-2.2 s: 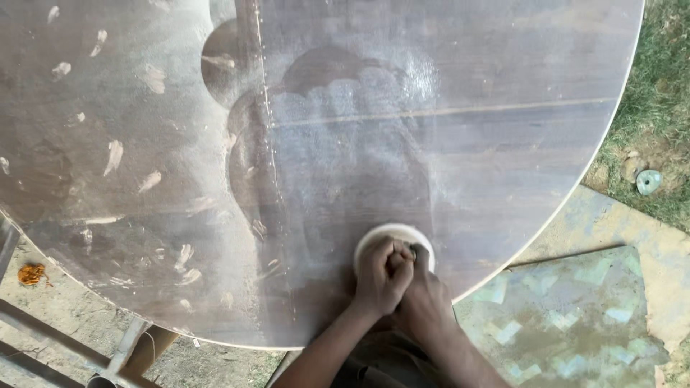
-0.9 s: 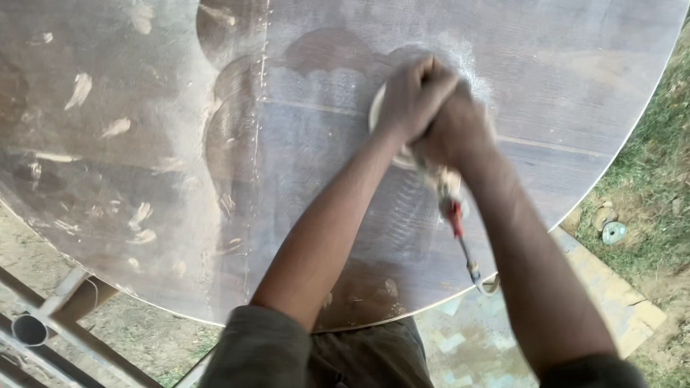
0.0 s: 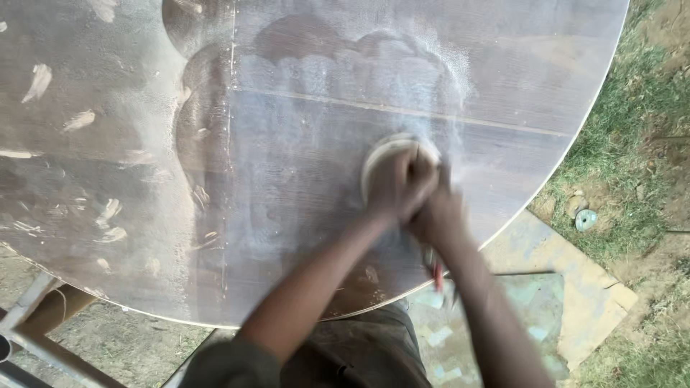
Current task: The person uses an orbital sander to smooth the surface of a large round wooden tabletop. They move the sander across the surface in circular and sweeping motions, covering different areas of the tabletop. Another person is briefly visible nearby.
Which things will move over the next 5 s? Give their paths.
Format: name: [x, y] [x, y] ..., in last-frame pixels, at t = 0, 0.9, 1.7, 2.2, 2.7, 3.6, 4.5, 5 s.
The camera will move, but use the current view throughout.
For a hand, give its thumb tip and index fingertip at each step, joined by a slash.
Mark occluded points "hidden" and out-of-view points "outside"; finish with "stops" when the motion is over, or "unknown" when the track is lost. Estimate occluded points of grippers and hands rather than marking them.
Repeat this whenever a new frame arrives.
orbital sander with white disc: [404, 185] [421, 266] [451, 231] [449, 257] [477, 180] [486, 212] [495, 224] [528, 150]
left hand: [444, 155]/[428, 174] [450, 269]/[438, 273] [487, 219]/[468, 228] [483, 254]/[467, 260] [523, 164]/[496, 176] [526, 205]/[497, 214] [544, 219]/[517, 220] [604, 120]/[572, 128]
right hand: [408, 209]/[411, 159] [419, 297]/[431, 262] [447, 246]/[464, 211] [448, 280]/[456, 247] [483, 225]/[496, 176] [481, 239]/[495, 207] [490, 245]/[510, 205] [523, 191]/[529, 174]

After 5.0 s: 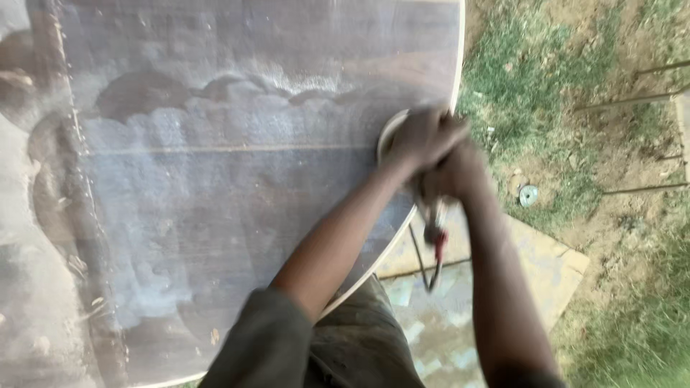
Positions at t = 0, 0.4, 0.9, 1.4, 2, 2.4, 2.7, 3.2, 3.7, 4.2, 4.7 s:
orbital sander with white disc: [420, 156] [375, 213] [356, 258] [343, 266] [312, 270] [295, 162] [274, 241] [259, 277] [217, 266] [168, 241] [137, 182]
left hand: [469, 124]/[448, 132] [404, 190]/[390, 200] [377, 246]/[359, 255] [360, 252]/[347, 263] [322, 254]/[308, 264] [296, 132]/[292, 138] [277, 226]/[270, 237] [258, 262]/[252, 274] [208, 255]/[211, 246] [153, 221]/[151, 213] [106, 144]/[117, 149]
right hand: [428, 194]/[434, 175] [374, 232]/[388, 190] [364, 284]/[363, 245] [357, 288]/[355, 248] [329, 285]/[321, 246] [314, 190]/[315, 174] [286, 261]/[290, 237] [273, 301]/[260, 258] [235, 296]/[228, 253] [185, 270]/[171, 224] [128, 222]/[129, 187]

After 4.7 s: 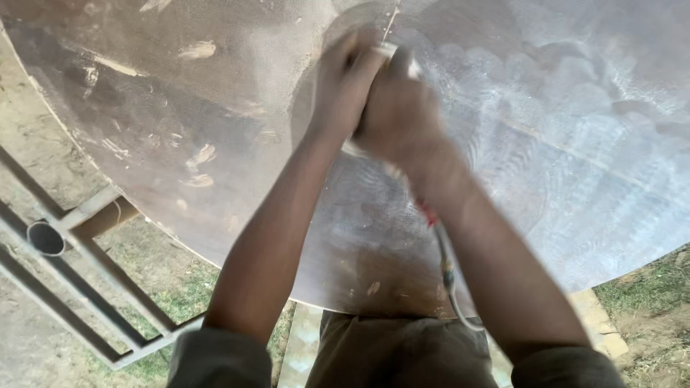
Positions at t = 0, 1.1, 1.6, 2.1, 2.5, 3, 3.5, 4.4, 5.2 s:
orbital sander with white disc: [375, 108] [332, 180] [317, 214] [525, 220] [531, 98] [451, 157] [637, 189] [549, 169] [499, 216]
left hand: [375, 54]/[370, 61] [318, 153]/[322, 149] [294, 199]/[301, 194] [558, 298]/[556, 236] [310, 280]/[311, 256] [309, 310]/[294, 299] [322, 296]/[302, 292] [370, 327]/[346, 327] [535, 219]/[533, 212]
right hand: [348, 144]/[364, 108] [319, 203]/[327, 149] [301, 238]/[305, 198] [522, 216]/[556, 185] [511, 106]/[576, 63] [442, 175]/[439, 132] [621, 205]/[662, 153] [554, 189]/[552, 141] [507, 214]/[499, 186]

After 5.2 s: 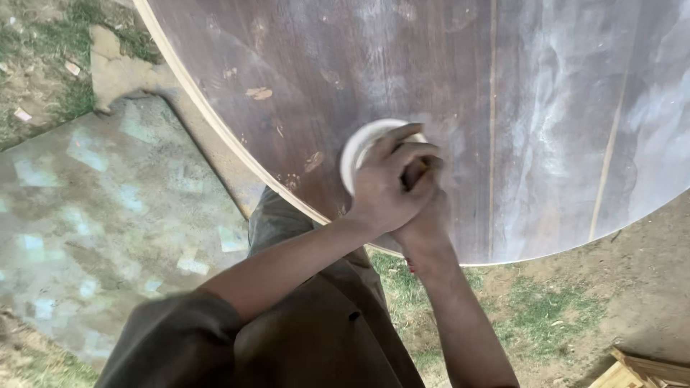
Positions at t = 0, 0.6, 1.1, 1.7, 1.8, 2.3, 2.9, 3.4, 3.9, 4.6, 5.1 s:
orbital sander with white disc: [392, 170] [392, 240] [367, 236] [333, 218] [356, 222] [368, 223] [363, 236] [403, 245] [280, 179] [344, 225] [277, 162]
left hand: [426, 179]/[432, 171] [418, 258]/[418, 257] [409, 235]/[409, 236] [341, 225]/[346, 229] [365, 232]/[371, 233] [375, 223]/[382, 222] [373, 249]/[380, 247] [421, 251]/[419, 252] [264, 183]/[275, 182] [347, 231]/[354, 226] [266, 157]/[271, 159]
right hand: [388, 184]/[405, 157] [390, 257]/[405, 249] [367, 257]/[377, 252] [326, 259]/[327, 247] [349, 247]/[354, 235] [351, 236]/[359, 239] [353, 249]/[360, 246] [386, 254]/[400, 242] [277, 230]/[280, 190] [333, 244]/[345, 217] [284, 215]/[288, 202]

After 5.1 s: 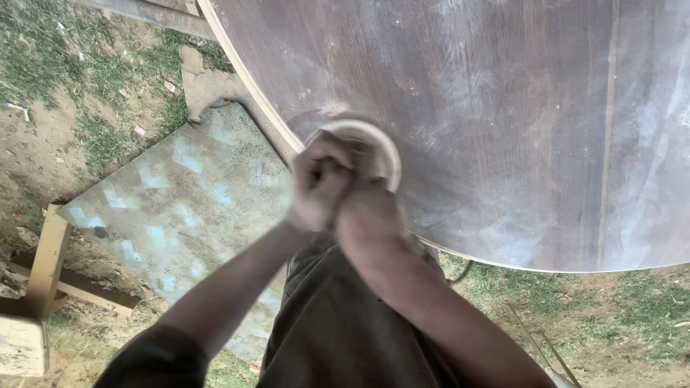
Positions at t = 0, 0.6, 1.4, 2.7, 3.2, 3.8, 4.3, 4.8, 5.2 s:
orbital sander with white disc: [351, 168] [473, 209] [537, 242] [428, 186] [360, 186] [446, 232] [351, 174] [485, 222] [373, 179]
left hand: [342, 167]/[348, 169] [507, 212]/[507, 211] [597, 256]/[585, 253] [455, 205]/[447, 198] [380, 208]/[382, 203] [473, 274]/[456, 253] [371, 200]/[367, 194] [532, 265]/[516, 246] [406, 205]/[394, 196]
right hand: [360, 218]/[363, 204] [464, 221]/[484, 209] [518, 244]/[550, 228] [394, 190]/[438, 183] [323, 180]/[352, 184] [428, 222]/[462, 232] [311, 169]/[362, 176] [456, 213]/[505, 224] [331, 189]/[384, 180]

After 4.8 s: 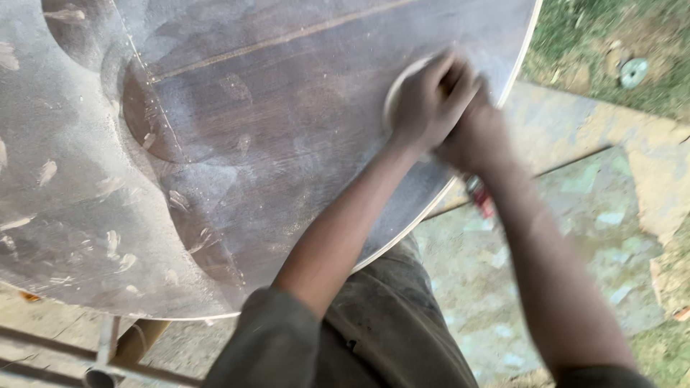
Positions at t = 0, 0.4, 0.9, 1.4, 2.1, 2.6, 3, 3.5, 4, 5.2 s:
orbital sander with white disc: [437, 110] [374, 217] [370, 234] [341, 114] [293, 135] [336, 216] [323, 235] [265, 167] [270, 194] [278, 274]
left hand: [485, 73]/[466, 82] [393, 203]/[386, 208] [387, 209]/[380, 225] [338, 46]/[342, 64] [268, 84]/[277, 96] [335, 191]/[339, 193] [316, 210]/[321, 223] [245, 135]/[256, 144] [253, 158]/[268, 166] [277, 273]/[278, 273]
right hand: [430, 129]/[448, 80] [383, 246]/[382, 201] [380, 254]/[377, 215] [333, 120]/[342, 100] [285, 139]/[286, 111] [347, 224]/[338, 182] [342, 248]/[325, 209] [289, 183]/[292, 161] [291, 201]/[274, 169] [298, 300]/[293, 259]

